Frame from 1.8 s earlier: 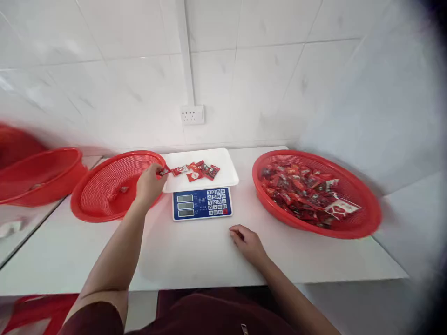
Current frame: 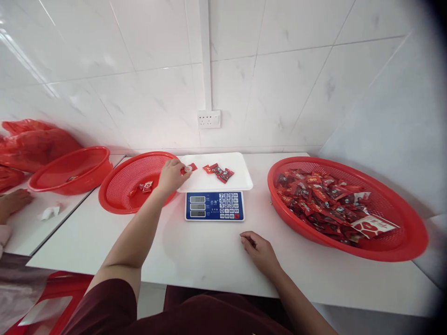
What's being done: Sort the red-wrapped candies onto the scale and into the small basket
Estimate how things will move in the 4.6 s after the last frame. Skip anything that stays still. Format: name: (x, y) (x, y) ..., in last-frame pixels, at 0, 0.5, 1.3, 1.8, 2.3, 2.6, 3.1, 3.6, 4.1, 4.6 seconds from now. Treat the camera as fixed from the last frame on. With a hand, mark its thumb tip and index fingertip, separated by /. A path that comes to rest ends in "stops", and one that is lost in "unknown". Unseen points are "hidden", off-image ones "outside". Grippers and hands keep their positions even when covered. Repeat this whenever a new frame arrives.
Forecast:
red candy with round white emblem: (189, 168) (163, 190) stops
orange-red candy: (207, 169) (209, 170) (165, 164) (129, 194) stops
dark red and black candy: (217, 170) (217, 170) (217, 170) (218, 170) (208, 170) (173, 176) (139, 197) stops
red candy with silver and black print: (226, 175) (226, 175) (226, 175) (226, 175) (226, 175) (224, 177) (226, 170) (166, 175) hidden hidden
left hand: (189, 171)/(186, 169) (208, 173)/(210, 167) (165, 164)/(168, 161) (213, 172)/(222, 169) (205, 174)/(207, 169) (174, 179)/(172, 173) (219, 245)/(226, 248) (218, 239)/(223, 241) (221, 237)/(223, 239) (221, 236)/(223, 238)
right hand: (243, 239)/(239, 239) (243, 239)/(239, 239) (243, 239)/(239, 240) (243, 239)/(239, 239) (234, 182)/(228, 177) (233, 179)/(220, 174) (225, 177)/(223, 167) (163, 163)/(169, 156) (293, 176)/(293, 165) (305, 218)/(290, 200)

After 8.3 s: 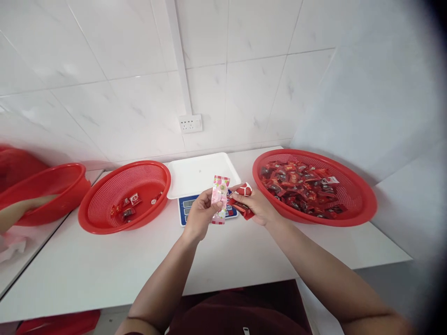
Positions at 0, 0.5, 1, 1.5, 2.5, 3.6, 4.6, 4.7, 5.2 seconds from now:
long pink and white candy packet: (219, 198) (219, 200) (218, 206) (224, 201) (223, 213) (227, 200) (219, 195) (209, 188) (194, 173)
white packet with red heart pattern: (244, 190) (243, 188) (243, 187) (243, 185) (241, 192) (248, 187) (246, 186) (248, 191) (251, 196)
red candy packet with dark picture: (242, 207) (245, 203) (245, 204) (244, 205) (246, 211) (253, 204) (247, 205) (248, 209) (248, 214)
left hand: (225, 202)/(221, 189) (224, 203)/(221, 190) (221, 204)/(223, 200) (228, 203)/(229, 202) (223, 193)/(222, 201) (229, 203)/(224, 213) (228, 207)/(224, 209) (218, 196)/(213, 189) (195, 176)/(191, 168)
right hand: (231, 194)/(231, 191) (232, 192)/(229, 187) (232, 191)/(229, 186) (231, 192)/(230, 190) (228, 203)/(234, 201) (236, 193)/(239, 192) (236, 192)/(236, 185) (237, 194)/(237, 190) (240, 198)/(240, 197)

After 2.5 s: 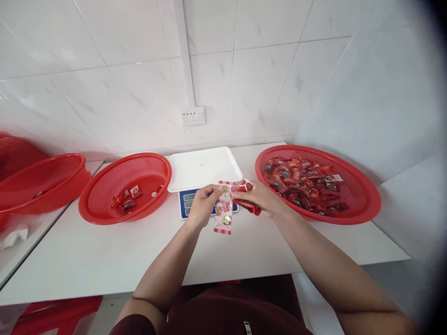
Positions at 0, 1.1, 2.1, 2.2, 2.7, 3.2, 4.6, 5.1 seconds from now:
long pink and white candy packet: (224, 207) (229, 194) (223, 189) (213, 182) (197, 167) (192, 168) stops
white packet with red heart pattern: (244, 186) (251, 181) (247, 181) (248, 186) (251, 191) (249, 189) (233, 187) (213, 173)
red candy packet with dark picture: (248, 206) (255, 199) (247, 200) (248, 204) (246, 209) (235, 202) (209, 201) (206, 207)
left hand: (225, 187)/(223, 196) (231, 197)/(225, 208) (229, 201)/(225, 203) (220, 190)/(215, 183) (197, 169)/(192, 161) (238, 199)/(234, 189) (205, 198)/(205, 200) (202, 203)/(201, 202)
right hand: (230, 197)/(236, 196) (238, 188)/(242, 186) (238, 186)/(238, 179) (239, 189)/(239, 184) (242, 193)/(242, 192) (241, 187)/(236, 184) (234, 187)/(231, 185) (209, 182)/(206, 174)

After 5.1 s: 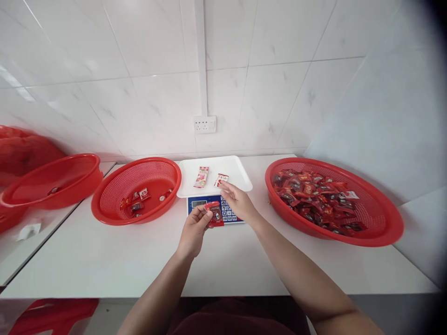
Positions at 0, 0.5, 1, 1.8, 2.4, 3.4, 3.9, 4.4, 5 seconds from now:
red candy packet with dark picture: (214, 214) (229, 213) (218, 177) (212, 178) stops
red-wrapped candy: hidden hidden hidden hidden hidden hidden (344, 186) (355, 172) (245, 205)
left hand: (212, 210)/(210, 209) (226, 213)/(222, 218) (225, 214)/(222, 217) (242, 240)/(240, 244) (239, 242)/(238, 244) (237, 240)/(237, 243) (238, 241)/(238, 244) (238, 241)/(238, 244) (234, 198)/(237, 190)
right hand: (219, 189)/(216, 181) (228, 205)/(231, 209) (223, 179)/(224, 177) (311, 214)/(297, 195) (313, 225)/(295, 202) (323, 181)/(326, 179) (329, 176)/(331, 175) (337, 171)/(339, 174) (240, 213)/(237, 205)

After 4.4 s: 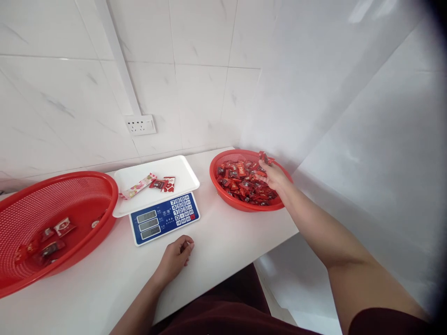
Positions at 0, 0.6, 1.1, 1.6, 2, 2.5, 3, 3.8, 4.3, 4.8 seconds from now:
red-wrapped candy: (265, 159) (191, 207) (182, 221) (173, 207) (145, 194) stops
small red and orange candy: hidden hidden (176, 242) (167, 252) (174, 253) (175, 253) (179, 253) (168, 179) stops
red, black and white wrapped candy: hidden (184, 212) (168, 238) (161, 242) (171, 243) (172, 242) (174, 245) (181, 240) (185, 239) (184, 227)
left hand: (193, 244)/(194, 246) (178, 204)/(183, 194) (168, 221)/(176, 215) (165, 227)/(171, 225) (173, 230)/(178, 228) (173, 227)/(180, 228) (165, 226)/(175, 231) (180, 242)/(182, 229) (188, 258)/(184, 218) (184, 235)/(194, 234)
right hand: (257, 160)/(258, 161) (187, 217)/(184, 209) (176, 232)/(168, 221) (165, 215)/(165, 208) (149, 181)/(152, 170) (155, 175)/(152, 169) (173, 264)/(160, 252) (161, 193)/(161, 171) (178, 247)/(170, 249) (176, 220)/(185, 224)

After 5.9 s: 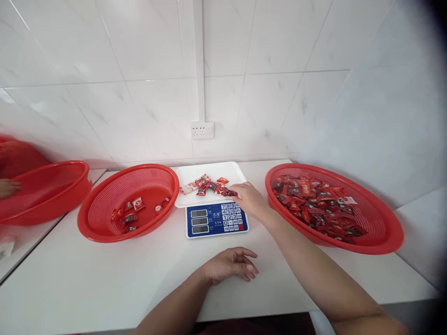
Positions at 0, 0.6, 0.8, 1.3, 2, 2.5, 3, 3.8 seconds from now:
red, black and white wrapped candy: (228, 192) (216, 188) (211, 192) stops
right hand: (234, 197)/(227, 191) (215, 183)/(215, 177) (224, 189)/(220, 183) (286, 224)/(283, 220) (261, 245)/(252, 243) (336, 232)/(336, 234) (325, 232)/(312, 221) (324, 191)/(321, 183)

